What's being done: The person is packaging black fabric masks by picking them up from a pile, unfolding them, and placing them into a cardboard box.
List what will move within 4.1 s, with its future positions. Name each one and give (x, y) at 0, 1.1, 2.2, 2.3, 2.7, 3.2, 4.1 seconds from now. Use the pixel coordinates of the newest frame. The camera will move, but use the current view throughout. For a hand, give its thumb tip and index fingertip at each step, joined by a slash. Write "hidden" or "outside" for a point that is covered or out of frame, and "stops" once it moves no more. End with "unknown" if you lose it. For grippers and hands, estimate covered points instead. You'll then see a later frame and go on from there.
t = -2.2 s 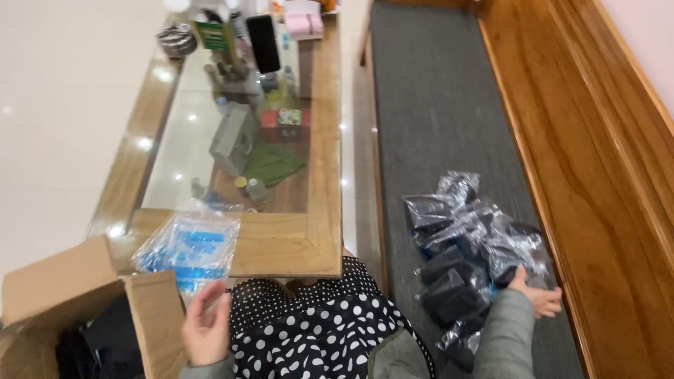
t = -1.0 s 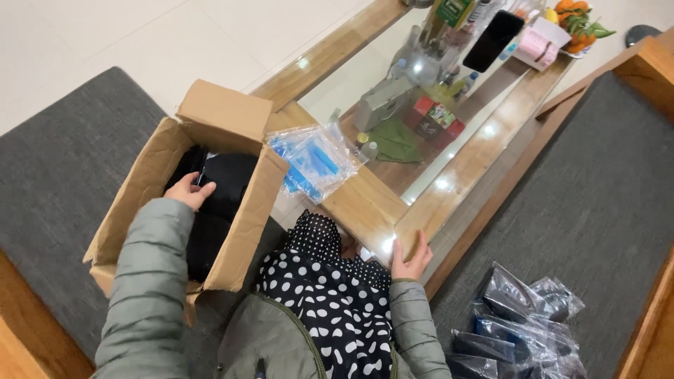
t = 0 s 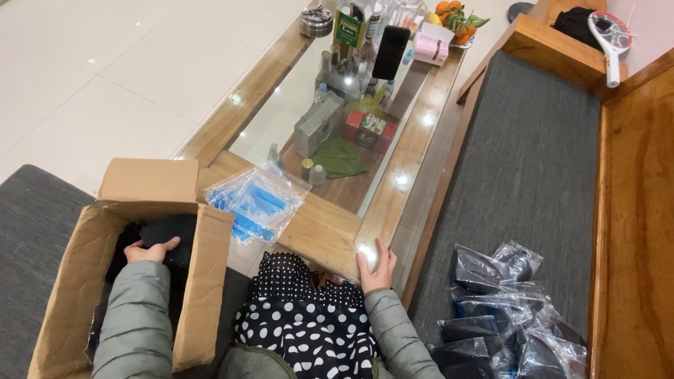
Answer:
stack of black masks: (168, 234) (339, 250) (342, 251) (342, 249) (350, 234) (324, 245) (318, 242)
left hand: (176, 237)/(142, 243) (334, 262)/(345, 242) (333, 259)/(351, 237) (331, 259)/(347, 235) (348, 264)/(341, 250) (338, 257)/(334, 249) (345, 253)/(319, 240)
right hand: (357, 255)/(378, 238) (351, 265)/(356, 243) (350, 259)/(351, 239) (349, 257)/(351, 240) (357, 247)/(369, 229) (343, 258)/(361, 235) (348, 252)/(348, 249)

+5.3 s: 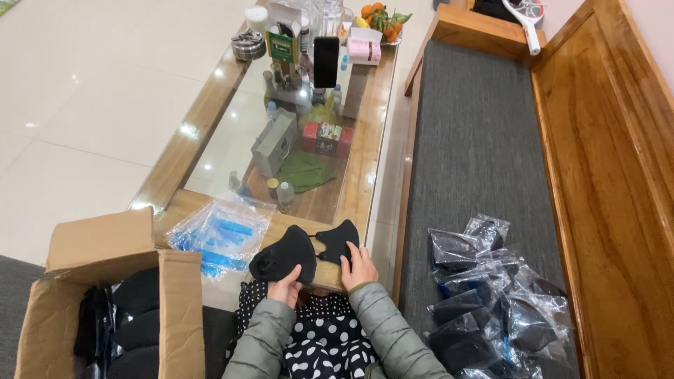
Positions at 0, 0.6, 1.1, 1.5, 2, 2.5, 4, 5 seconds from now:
black fabric mask: hidden hidden hidden hidden (301, 255) (296, 255) (337, 240) (342, 240)
left hand: (301, 267)/(291, 256) (300, 267)/(291, 257) (303, 274)/(288, 261) (309, 273)/(298, 262) (310, 275)/(301, 264) (304, 275)/(295, 262) (290, 275)/(278, 261) (303, 274)/(292, 262)
right hand: (343, 256)/(347, 242) (343, 256)/(347, 241) (335, 257)/(334, 243) (319, 270)/(321, 249) (317, 269)/(321, 268) (320, 268)/(317, 268) (349, 252)/(352, 241) (316, 269)/(319, 247)

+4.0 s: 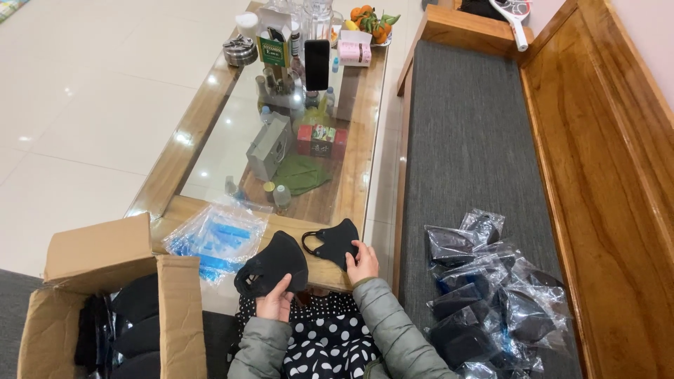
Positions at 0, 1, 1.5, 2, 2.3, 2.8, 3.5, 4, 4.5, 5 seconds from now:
stack of black masks: (273, 267) (284, 268) (285, 265) (286, 267) (283, 267) (255, 271) (273, 268) (278, 267) (284, 270) (284, 271)
black fabric mask: hidden hidden hidden (297, 258) (295, 257) (336, 242) stops
left hand: (290, 278)/(277, 265) (303, 277)/(292, 266) (310, 274)/(289, 263) (313, 271)/(295, 263) (302, 279)/(293, 264) (271, 277)/(257, 265) (291, 278)/(277, 263) (295, 277)/(279, 262) (300, 277)/(291, 264) (301, 276)/(288, 265)
right hand: (349, 253)/(351, 242) (315, 272)/(318, 250) (318, 268)/(318, 248) (313, 268)/(321, 261) (315, 273)/(313, 267) (348, 252)/(352, 254) (348, 254)/(354, 238) (348, 250)/(350, 241) (312, 275)/(318, 250) (314, 273)/(316, 248)

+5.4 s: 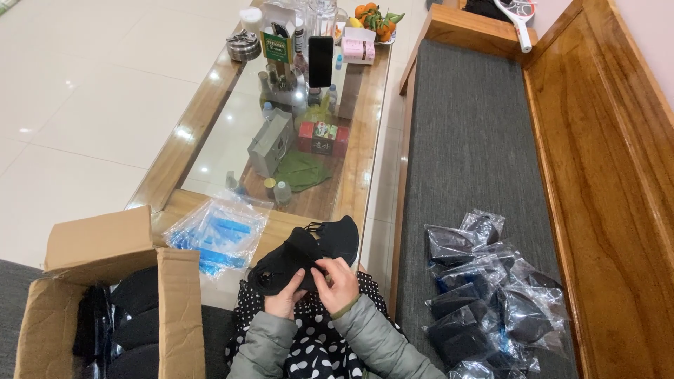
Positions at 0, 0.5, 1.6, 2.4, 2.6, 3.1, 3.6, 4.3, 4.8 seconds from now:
stack of black masks: (282, 267) (283, 265) (270, 267) (281, 264) (285, 264) (286, 264) (297, 272) (274, 270) (253, 266)
black fabric mask: (299, 254) (299, 251) (335, 239) (333, 237) (336, 232) (336, 232) (336, 232) (336, 232) hidden
black fabric mask: hidden hidden hidden hidden hidden hidden hidden (296, 250) (330, 235)
left hand: (303, 272)/(293, 262) (308, 278)/(298, 261) (290, 277)/(273, 263) (301, 279)/(285, 263) (304, 278)/(292, 262) (307, 279)/(296, 263) (315, 284)/(308, 270) (299, 277)/(287, 262) (278, 269)/(261, 273)
right hand: (314, 269)/(315, 263) (320, 264)/(317, 260) (349, 246)/(356, 243) (340, 244)/(338, 239) (320, 253)/(317, 239) (314, 260)/(317, 238) (312, 251)/(313, 235) (312, 265)/(311, 261) (346, 247)/(348, 249)

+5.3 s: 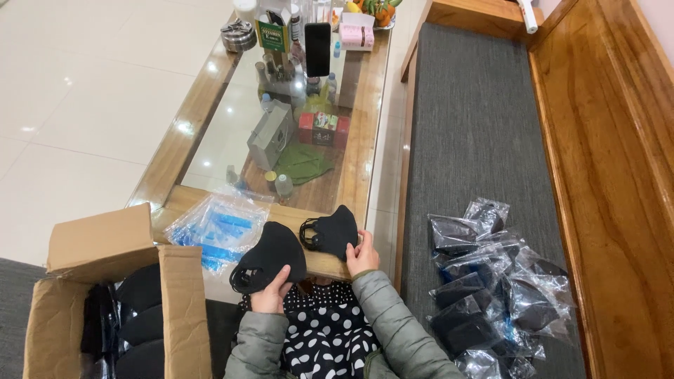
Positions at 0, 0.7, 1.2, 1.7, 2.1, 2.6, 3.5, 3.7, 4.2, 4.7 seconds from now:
stack of black masks: (270, 260) (279, 258) (290, 262) (301, 274) (278, 269) (262, 265) (274, 262) (278, 261) (282, 262) (301, 273)
black fabric mask: hidden hidden hidden hidden (295, 252) (327, 227) (332, 231) (333, 231) (333, 232) (340, 224)
left hand: (288, 269)/(272, 257) (295, 267)/(282, 254) (306, 272)/(295, 258) (318, 282)/(311, 271) (301, 271)/(294, 262) (285, 270)/(266, 267) (292, 271)/(276, 258) (295, 270)/(279, 257) (296, 270)/(284, 258) (317, 282)/(310, 274)
right hand: (350, 245)/(358, 233) (349, 243)/(348, 231) (337, 237)/(332, 229) (320, 251)/(324, 244) (310, 269)/(311, 265) (343, 243)/(346, 242) (341, 248)/(347, 231) (341, 248)/(346, 231) (340, 249)/(346, 231) (325, 245)/(326, 229)

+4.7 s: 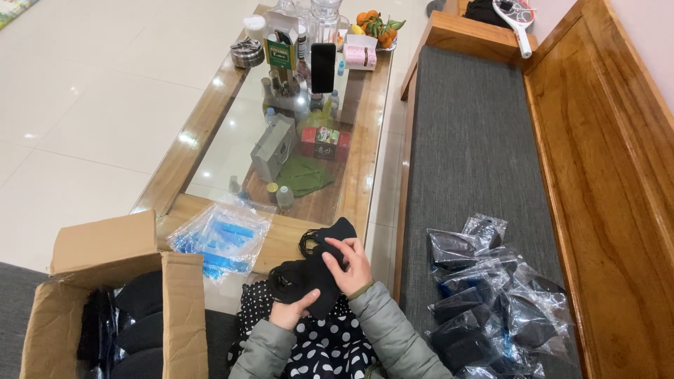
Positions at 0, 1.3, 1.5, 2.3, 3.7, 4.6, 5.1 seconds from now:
stack of black masks: (301, 282) (264, 273) (260, 274) (277, 269) (283, 277) (266, 274) (276, 273)
black fabric mask: hidden (320, 245) (334, 243) (333, 241) (337, 239) hidden hidden
black fabric mask: hidden hidden hidden hidden (297, 265) (334, 242) (333, 242)
left hand: (317, 291)/(310, 284) (283, 281)/(268, 272) (278, 282)/(262, 273) (293, 281)/(276, 265) (305, 284)/(293, 270) (285, 282)/(267, 271) (293, 282)/(277, 269)
right hand: (326, 254)/(327, 239) (335, 256)/(338, 259) (347, 252)/(353, 250) (347, 254)/(349, 239) (318, 270)/(316, 265) (348, 252)/(357, 236) (339, 256)/(345, 239)

